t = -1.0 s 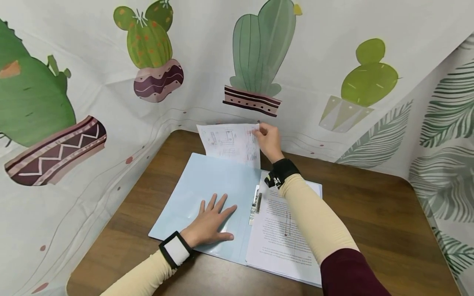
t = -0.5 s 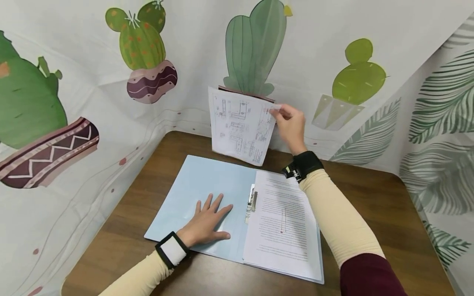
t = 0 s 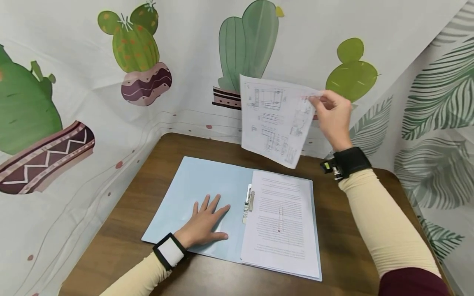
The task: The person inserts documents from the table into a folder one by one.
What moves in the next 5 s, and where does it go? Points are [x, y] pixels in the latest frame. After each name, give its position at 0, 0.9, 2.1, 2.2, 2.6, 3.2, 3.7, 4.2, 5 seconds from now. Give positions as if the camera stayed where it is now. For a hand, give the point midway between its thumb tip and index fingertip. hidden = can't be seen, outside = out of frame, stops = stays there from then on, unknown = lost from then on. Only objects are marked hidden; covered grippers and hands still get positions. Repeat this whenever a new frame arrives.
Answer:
white sheet with technical drawing: [276, 120] [329, 170] [294, 217] [291, 219] [283, 220] stops
right hand: [306, 97] [365, 141] [315, 181] [313, 182] [307, 184] [303, 185] [303, 186] [303, 187] [307, 195]

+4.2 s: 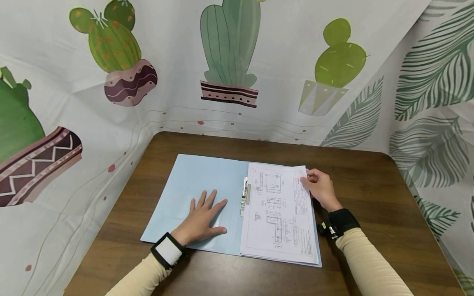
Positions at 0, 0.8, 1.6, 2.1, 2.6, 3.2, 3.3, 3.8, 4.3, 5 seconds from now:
right hand: [298, 177] [302, 185] [289, 212] stops

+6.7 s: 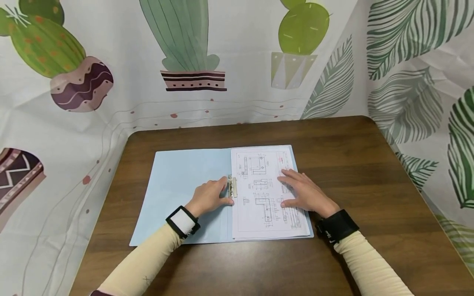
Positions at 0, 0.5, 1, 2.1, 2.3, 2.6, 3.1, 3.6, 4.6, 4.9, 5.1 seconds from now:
light blue clip folder: [224, 193] [224, 193] [224, 193] [224, 194] [224, 194] [224, 194] [225, 194] [241, 192] [264, 188] [265, 191] [264, 193]
left hand: [226, 198] [224, 199] [221, 199] [163, 189] [157, 183] [141, 175] [138, 158] [188, 154] [267, 183] [272, 188] [271, 190]

